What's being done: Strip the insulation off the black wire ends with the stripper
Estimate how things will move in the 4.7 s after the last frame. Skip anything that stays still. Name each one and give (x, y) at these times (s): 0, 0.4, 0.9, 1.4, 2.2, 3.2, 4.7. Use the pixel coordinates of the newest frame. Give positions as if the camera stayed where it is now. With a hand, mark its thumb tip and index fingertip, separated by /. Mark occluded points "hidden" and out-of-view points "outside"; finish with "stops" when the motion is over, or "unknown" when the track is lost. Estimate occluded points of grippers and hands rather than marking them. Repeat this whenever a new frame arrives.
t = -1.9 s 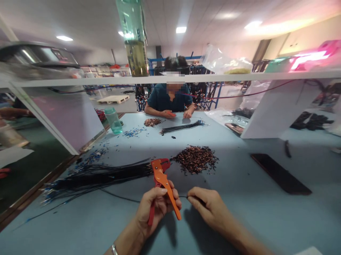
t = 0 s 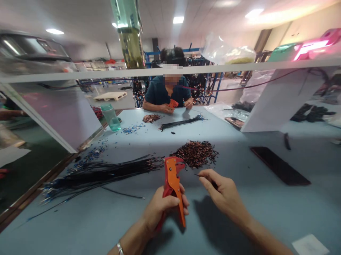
orange and red wire stripper: (173, 183) (177, 186) (172, 182) (174, 185) (181, 191) (184, 196) (183, 192)
short black wire piece: (197, 175) (197, 177) (195, 179) (202, 178) (201, 180) (202, 180) (202, 188)
left hand: (180, 200)/(183, 191) (185, 208)/(188, 198) (184, 203)/(185, 191) (185, 208)/(187, 194) (189, 216)/(193, 202) (190, 223)/(196, 208) (183, 209)/(194, 204)
right hand: (201, 176)/(199, 180) (202, 179)/(199, 183) (201, 181)/(198, 184) (208, 180)/(208, 189) (204, 184)/(205, 193) (208, 181)/(208, 188) (205, 189)/(204, 193)

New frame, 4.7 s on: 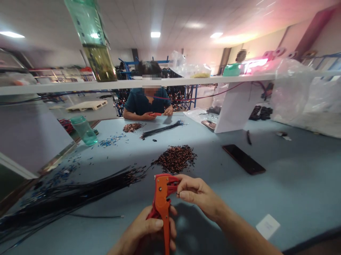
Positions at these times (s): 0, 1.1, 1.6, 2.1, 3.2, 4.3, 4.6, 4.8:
orange and red wire stripper: (163, 202) (150, 196) (163, 204) (163, 194) (147, 196) (143, 193) (138, 198) (133, 208)
short black wire piece: (178, 195) (181, 179) (170, 213) (169, 202) (173, 202) hidden hidden hidden
left hand: (162, 221)/(174, 213) (155, 209)/(164, 197) (166, 231)/(177, 220) (166, 206)/(166, 192) (160, 204)/(149, 190) (151, 200)/(148, 190) (148, 209)/(157, 186) (151, 225)/(161, 194)
right hand: (179, 196)/(180, 199) (182, 180)/(183, 183) (170, 213)/(172, 219) (170, 202)/(171, 208) (175, 201)/(174, 207) (168, 227)/(168, 234) (168, 225)/(172, 232) (168, 230)/(170, 234)

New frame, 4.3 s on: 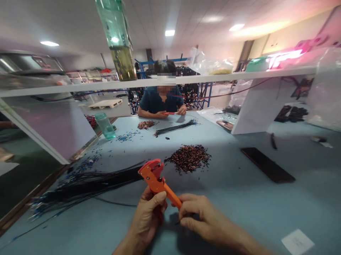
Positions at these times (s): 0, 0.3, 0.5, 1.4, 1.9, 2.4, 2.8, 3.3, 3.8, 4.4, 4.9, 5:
orange and red wire stripper: (158, 186) (154, 190) (150, 198) (172, 189) (153, 180) (157, 175) (163, 178) (163, 180) (165, 181) (168, 182) stops
short black wire piece: hidden hidden hidden (197, 176) (183, 187) (188, 180) (187, 178) (187, 179) (187, 178) (190, 179) (193, 174) (192, 174)
left hand: (165, 194)/(162, 184) (164, 201)/(171, 181) (167, 216)/(176, 189) (171, 229)/(182, 199) (158, 191)/(163, 181) (164, 195)/(167, 174) (168, 200)/(171, 175) (168, 200)/(173, 178) (167, 197)/(173, 178) (168, 193)/(178, 182) (169, 195)/(179, 183) (169, 196)/(179, 184)
right hand: (182, 221)/(182, 228) (183, 219)/(186, 227) (183, 224)/(184, 228) (199, 178)/(197, 180) (188, 187)/(187, 191) (196, 180)/(195, 184) (197, 178)/(194, 181) (194, 178)/(193, 181) (193, 177)/(191, 180) (196, 178)/(194, 183) (197, 174)/(194, 176) (196, 174)/(193, 177)

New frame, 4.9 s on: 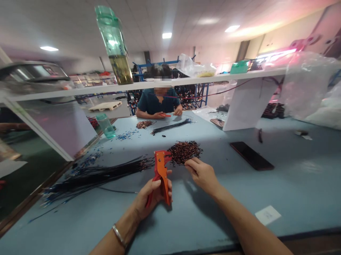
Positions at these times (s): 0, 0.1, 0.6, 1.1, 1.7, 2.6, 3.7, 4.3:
orange and red wire stripper: (161, 172) (162, 172) (160, 172) (164, 173) (166, 175) (169, 180) stops
left hand: (161, 180)/(170, 171) (160, 181)/(170, 173) (159, 180)/(169, 172) (158, 173)/(172, 173) (163, 184)/(173, 176) (171, 196)/(178, 184) (171, 199)/(179, 186) (172, 200)/(179, 193)

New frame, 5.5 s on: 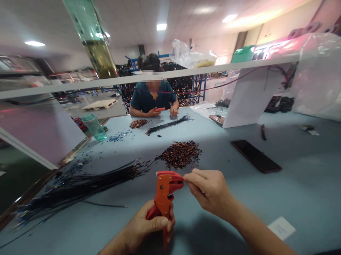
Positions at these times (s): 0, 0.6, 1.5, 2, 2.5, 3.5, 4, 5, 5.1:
orange and red wire stripper: (163, 200) (163, 201) (163, 200) (162, 201) (163, 201) (166, 200) (132, 183) (163, 195) (163, 195)
short black wire piece: (181, 181) (180, 181) (182, 181) (182, 182) (182, 181) (182, 180) (195, 163) (180, 176) (180, 177)
left hand: (169, 222)/(170, 219) (170, 221)/(169, 221) (172, 219)/(166, 219) (172, 219)/(165, 221) (173, 219)/(166, 220) (174, 222)/(171, 219) (147, 195)/(151, 195) (170, 220)/(172, 214) (171, 221)/(172, 215)
right hand: (191, 179)/(185, 185) (191, 180)/(185, 185) (188, 181)/(184, 186) (188, 183)/(183, 188) (188, 182)/(183, 187) (188, 180)/(185, 183) (198, 166)/(195, 169) (190, 175)/(185, 180) (190, 176)/(185, 180)

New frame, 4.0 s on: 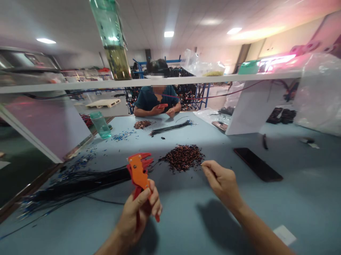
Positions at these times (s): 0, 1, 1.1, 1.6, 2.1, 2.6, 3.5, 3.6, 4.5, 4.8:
orange and red wire stripper: (140, 179) (168, 194) (168, 194) (170, 199) stops
short black wire piece: (201, 165) (186, 177) (186, 177) (186, 181) stops
left hand: (155, 192)/(156, 193) (177, 217)/(176, 213) (177, 218)/(176, 214) (176, 227)/(178, 219) (178, 227)/(178, 222) (179, 224)/(175, 224) (180, 223)/(176, 226) (180, 223)/(176, 226) (180, 223)/(177, 227) (180, 223)/(176, 223)
right hand: (203, 168)/(200, 172) (196, 177)/(191, 181) (196, 177)/(191, 181) (194, 180)/(190, 183) (194, 182)/(190, 184) (194, 183)/(190, 186) stops

